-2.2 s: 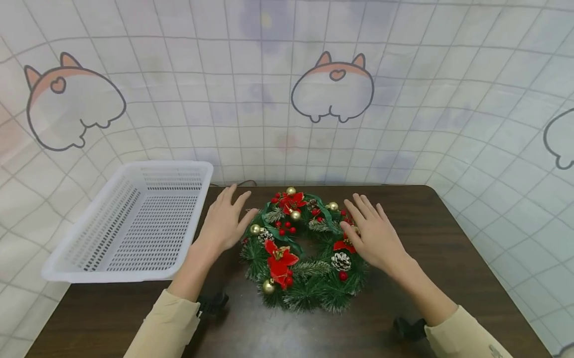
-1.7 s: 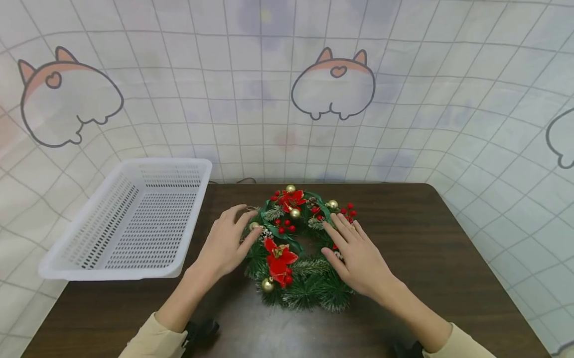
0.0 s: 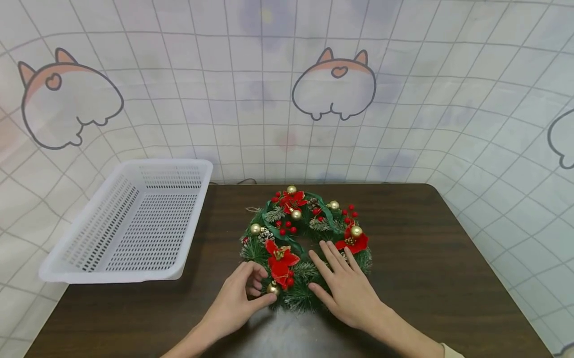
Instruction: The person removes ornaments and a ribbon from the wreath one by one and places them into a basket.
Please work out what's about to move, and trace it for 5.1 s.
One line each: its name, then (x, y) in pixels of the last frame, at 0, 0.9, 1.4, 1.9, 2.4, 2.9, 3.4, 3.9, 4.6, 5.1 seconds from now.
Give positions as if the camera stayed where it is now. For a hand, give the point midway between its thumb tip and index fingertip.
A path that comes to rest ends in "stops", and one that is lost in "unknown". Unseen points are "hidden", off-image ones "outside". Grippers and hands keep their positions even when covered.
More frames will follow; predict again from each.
small gold ball ornament: (273, 289) (268, 287) (267, 285) (269, 275) (266, 274) (266, 271) (265, 269) (269, 269) (280, 269) (287, 267)
left hand: (272, 282) (271, 284) (271, 282) (273, 273) (273, 273) (272, 267) (270, 268) (274, 265) (284, 264) (291, 264)

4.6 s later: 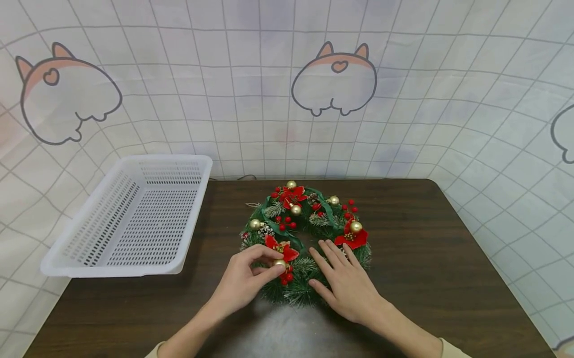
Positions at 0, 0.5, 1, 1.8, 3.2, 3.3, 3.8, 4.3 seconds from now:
small gold ball ornament: (280, 265) (286, 262) (279, 261) (271, 268) (282, 270) (285, 270) (279, 254) (253, 230)
left hand: (284, 260) (290, 260) (283, 258) (277, 265) (284, 268) (286, 267) (282, 251) (257, 228)

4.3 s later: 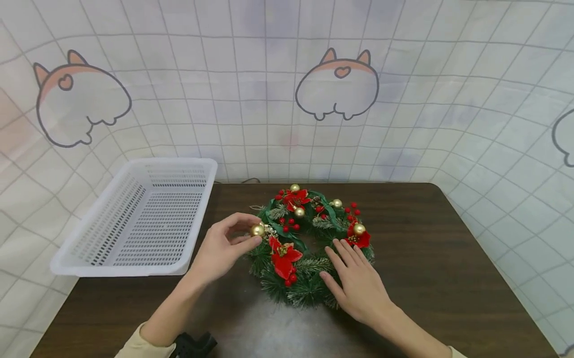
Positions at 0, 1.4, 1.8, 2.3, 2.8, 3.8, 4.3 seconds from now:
small gold ball ornament: (257, 231) (194, 191) (184, 181) (176, 171) (178, 170) (185, 194) (188, 207)
left hand: (262, 229) (201, 190) (190, 181) (183, 172) (184, 170) (191, 193) (193, 204)

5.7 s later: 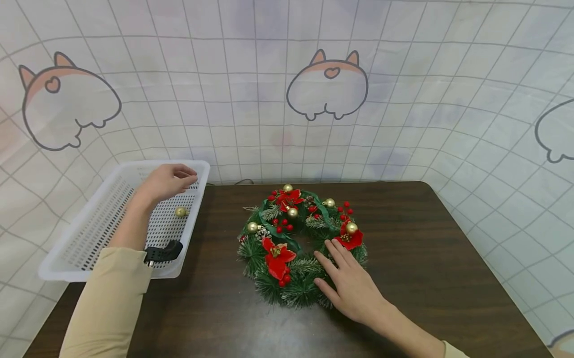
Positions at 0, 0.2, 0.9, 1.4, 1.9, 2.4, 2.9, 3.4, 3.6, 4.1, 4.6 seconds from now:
small gold ball ornament: (252, 227) (252, 227) (252, 227) (252, 227) (252, 227) (254, 228) (253, 228) (254, 224) (254, 223) (258, 222) (266, 221)
left hand: (200, 177) (206, 174) (235, 188) (248, 203) (253, 216) (256, 223) (256, 226) (258, 222) (258, 221) (262, 222) (270, 219)

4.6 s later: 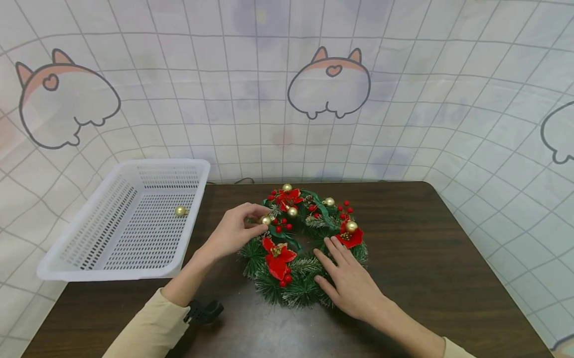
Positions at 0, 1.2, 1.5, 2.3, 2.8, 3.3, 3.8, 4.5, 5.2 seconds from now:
small gold ball ornament: (265, 221) (283, 221) (285, 223) (267, 220) (241, 204) (209, 186) (182, 177) (174, 185) (175, 210)
left hand: (270, 219) (287, 220) (288, 222) (270, 218) (245, 204) (215, 185) (189, 176) (181, 185) (181, 208)

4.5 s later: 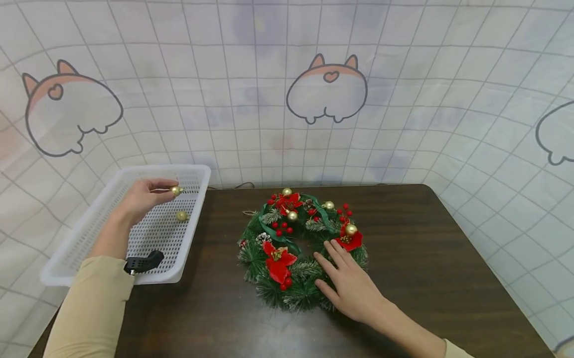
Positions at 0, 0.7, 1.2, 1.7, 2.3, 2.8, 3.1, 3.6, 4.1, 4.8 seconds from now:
small gold ball ornament: (175, 190) (176, 214) (182, 227) stops
left hand: (182, 190) (182, 213) (181, 219) (182, 215) (188, 195) (198, 191) (203, 191) (212, 189) (228, 193) (241, 203)

